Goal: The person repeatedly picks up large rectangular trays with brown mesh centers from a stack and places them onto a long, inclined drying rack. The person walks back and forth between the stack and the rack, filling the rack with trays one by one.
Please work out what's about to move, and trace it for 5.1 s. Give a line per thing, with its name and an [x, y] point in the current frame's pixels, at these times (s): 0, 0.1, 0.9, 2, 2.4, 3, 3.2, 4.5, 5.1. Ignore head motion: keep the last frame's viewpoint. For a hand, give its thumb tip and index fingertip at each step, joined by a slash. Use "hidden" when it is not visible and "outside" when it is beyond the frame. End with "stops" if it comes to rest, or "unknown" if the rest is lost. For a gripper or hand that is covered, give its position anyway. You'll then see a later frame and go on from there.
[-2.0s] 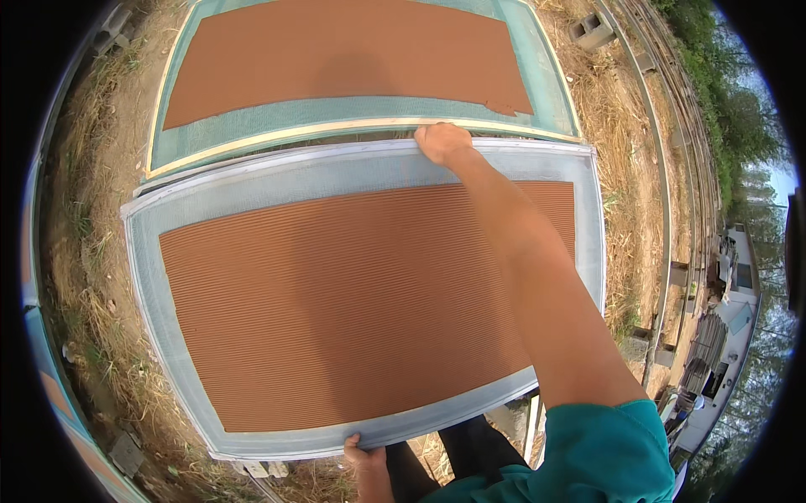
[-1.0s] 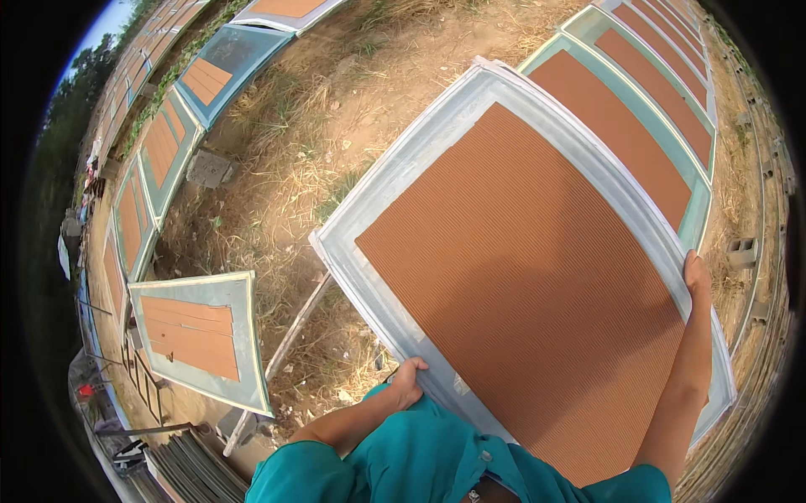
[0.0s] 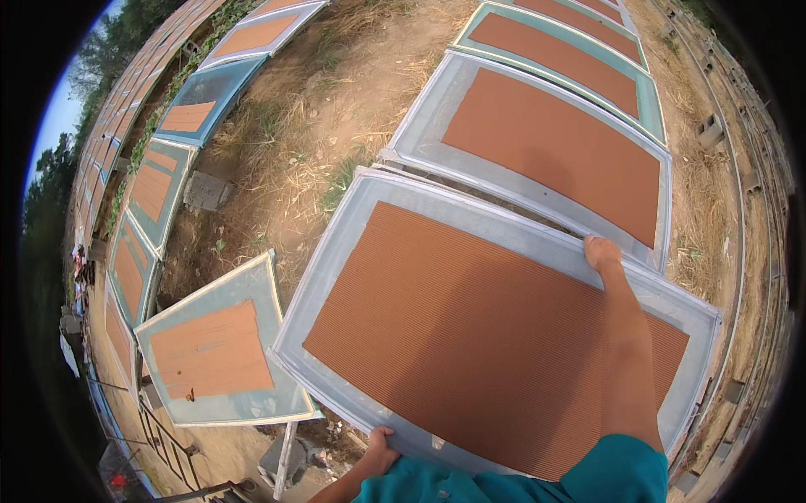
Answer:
white-framed mesh tray with a brown ribbed sheet: [479, 337] [474, 346] [467, 303] [458, 311] [459, 292] stops
wood-framed green mesh tray with a split tan sheet: [212, 352] [212, 352] [212, 352] [212, 352] [212, 352] [212, 352] [212, 352] [209, 372] [199, 383]
left hand: [392, 429]/[404, 425] [387, 437]/[398, 434] [412, 409]/[416, 405] [425, 394]/[422, 393] [354, 420]/[358, 421] [301, 453]/[303, 451] [292, 447]/[297, 445] [267, 434]/[279, 430] [238, 472]/[252, 470]
right hand: [592, 235]/[595, 247] [585, 244]/[587, 256] [564, 226]/[568, 239] [568, 238]/[583, 230] [545, 359]/[548, 344] [415, 394]/[418, 385] [382, 392]/[387, 382] [239, 288]/[244, 270] [231, 308]/[245, 310]

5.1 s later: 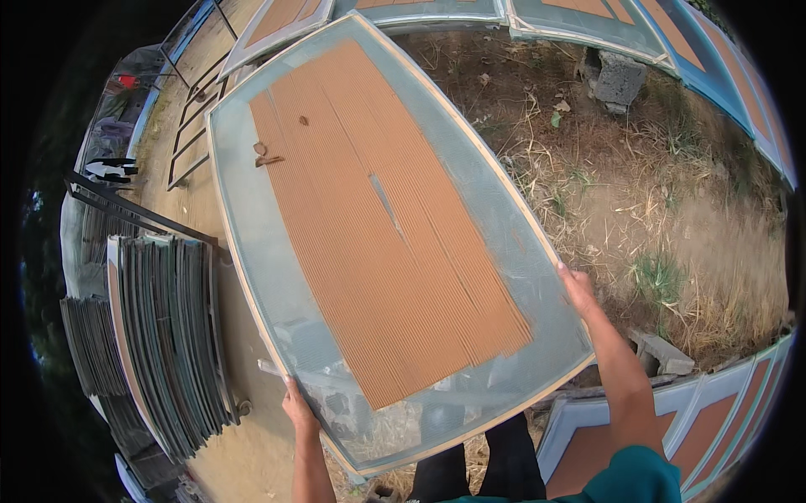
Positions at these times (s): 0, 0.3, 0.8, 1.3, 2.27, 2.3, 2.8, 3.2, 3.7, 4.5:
wood-framed green mesh tray with a split tan sheet: [378, 220] [323, 227] [302, 206] [305, 215] [332, 218] [331, 219] [301, 235] [301, 240] [299, 185] [299, 185]
left hand: [287, 378]/[303, 381] [202, 344]/[216, 362] [189, 312]/[203, 321] [221, 324]/[208, 320] [355, 477]/[353, 471] [356, 477]/[353, 471] [370, 470]/[369, 464] [377, 477]/[375, 471] [336, 441]/[335, 433] [446, 483]/[446, 471]
right hand: [560, 264]/[561, 287] [491, 305]/[486, 324] [484, 297]/[472, 310] [428, 291]/[423, 304] [429, 286]/[441, 292] [430, 287]/[442, 293] [386, 313]/[395, 328] [394, 318]/[401, 322] [524, 409]/[522, 409] outside

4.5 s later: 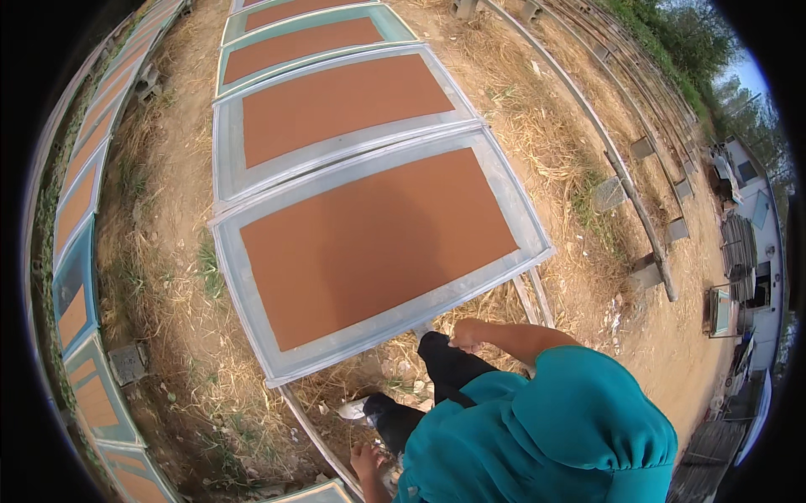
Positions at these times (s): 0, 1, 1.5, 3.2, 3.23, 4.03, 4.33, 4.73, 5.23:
white-framed mesh tray with a brown ribbed sheet: [378, 241] [362, 260] [352, 255] [453, 415] [453, 415] [447, 399] [454, 394] [451, 383] [429, 397]
left hand: [367, 444]/[364, 442] [354, 363]/[372, 366] [355, 372]/[374, 372] outside outside [416, 499]/[422, 492] [413, 493]/[425, 485] [411, 478]/[423, 474] outside
right hand: [455, 345]/[466, 350] [343, 168]/[358, 160] [333, 151]/[356, 145] [421, 341]/[434, 322] [421, 341]/[433, 322] [409, 332]/[418, 319] [439, 356]/[441, 348] [533, 456]/[534, 454] [520, 399]/[519, 397]

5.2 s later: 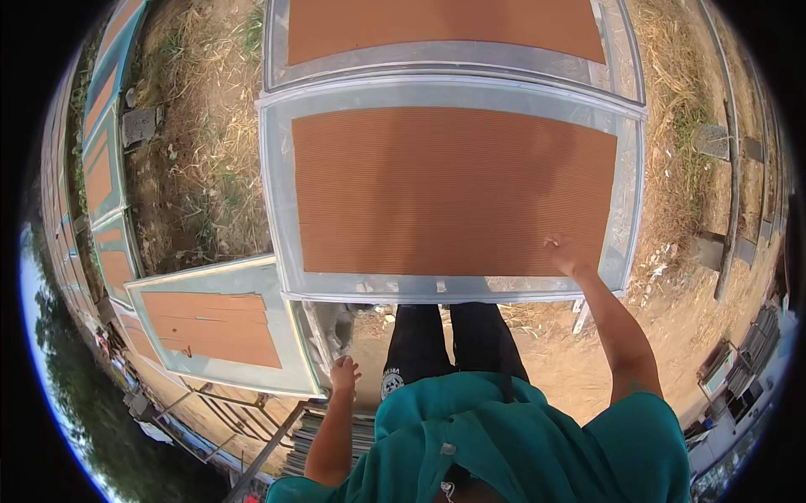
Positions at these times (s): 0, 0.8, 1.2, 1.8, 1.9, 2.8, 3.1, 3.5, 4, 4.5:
wood-framed green mesh tray with a split tan sheet: [212, 327] [212, 327] [212, 327] [212, 327] [212, 327] [212, 327] [212, 327] [212, 327] [227, 313] [229, 302]
left hand: [349, 357]/[348, 355] [409, 424]/[411, 421] [397, 437]/[399, 432] [387, 471]/[390, 464] [375, 477]/[378, 471] [281, 448]/[281, 443] [261, 439]/[261, 433] [240, 414]/[241, 410] [220, 379]/[230, 382] [210, 379]/[217, 376]
right hand: [548, 244]/[546, 242] [499, 295]/[503, 293] [445, 355]/[456, 347] [332, 400]/[335, 392] [329, 399]/[331, 393] [335, 442]/[340, 435] [345, 424]/[353, 421] [320, 403]/[329, 401] [322, 369]/[337, 371] [311, 385]/[322, 388]

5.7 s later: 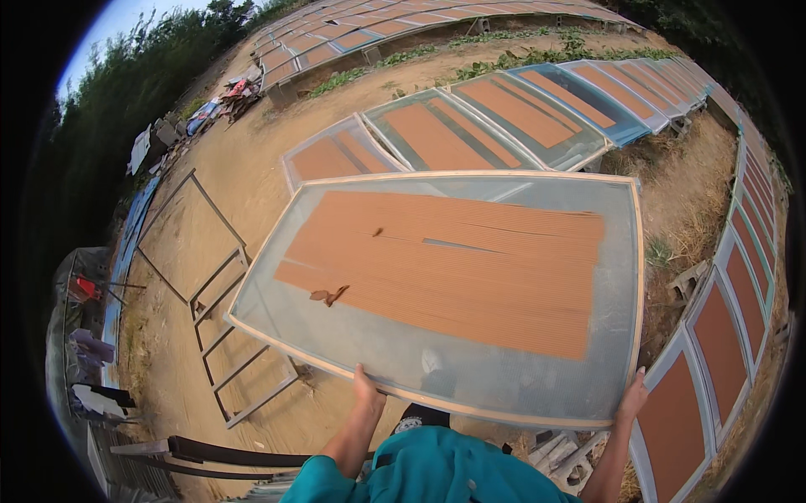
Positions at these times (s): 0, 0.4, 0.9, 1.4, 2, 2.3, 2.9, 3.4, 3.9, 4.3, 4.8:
wood-framed green mesh tray with a split tan sheet: [441, 270] [385, 225] [386, 200] [394, 198] [392, 182] [381, 189] [294, 300] stops
left hand: [359, 364]/[370, 362] [338, 324]/[348, 323] [362, 297]/[368, 299] [396, 300]/[403, 303] [407, 275]/[412, 279] [415, 277]/[420, 283] [418, 358]/[417, 362] [451, 494]/[453, 494] [533, 471]/[533, 471] outside outside
right hand: [642, 372]/[626, 386] [585, 248]/[582, 268] [529, 198]/[537, 217] [522, 200]/[537, 209] [511, 166]/[525, 171] [520, 197]/[527, 191] [494, 285]/[496, 284] [360, 402]/[357, 400] [288, 454]/[290, 432] [199, 434]/[199, 414] [165, 405]/[165, 395]

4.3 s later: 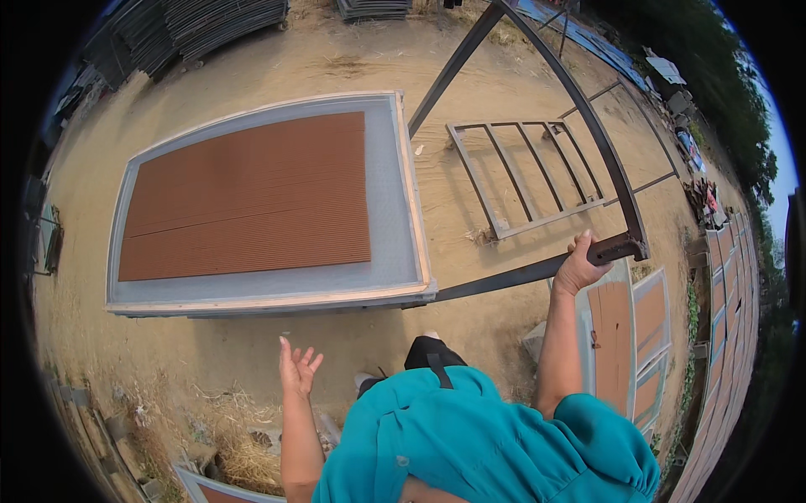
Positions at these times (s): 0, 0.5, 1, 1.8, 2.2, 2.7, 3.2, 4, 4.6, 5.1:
pale wood-framed gray mesh tray with a seamed brown sheet: [252, 201] [252, 201] [252, 201] [235, 145] [249, 158] [234, 160] [224, 165] [206, 178] [181, 229] [165, 333]
left hand: [285, 344]/[290, 349] [322, 259]/[330, 271] [274, 233]/[282, 259] [245, 255]/[251, 257] [244, 264]/[250, 266] [249, 262]/[253, 262] [250, 259]/[253, 260] [259, 278]/[263, 273] [274, 325]/[276, 313] [274, 352]/[275, 341]
right hand: [589, 234]/[603, 244] [591, 163]/[597, 169] [557, 87]/[565, 99] [286, 65]/[293, 55] [250, 84]/[264, 87] [255, 81]/[265, 84] [256, 78]/[265, 82] [238, 63]/[249, 65] [172, 104]/[184, 102] [81, 190]/[88, 183]

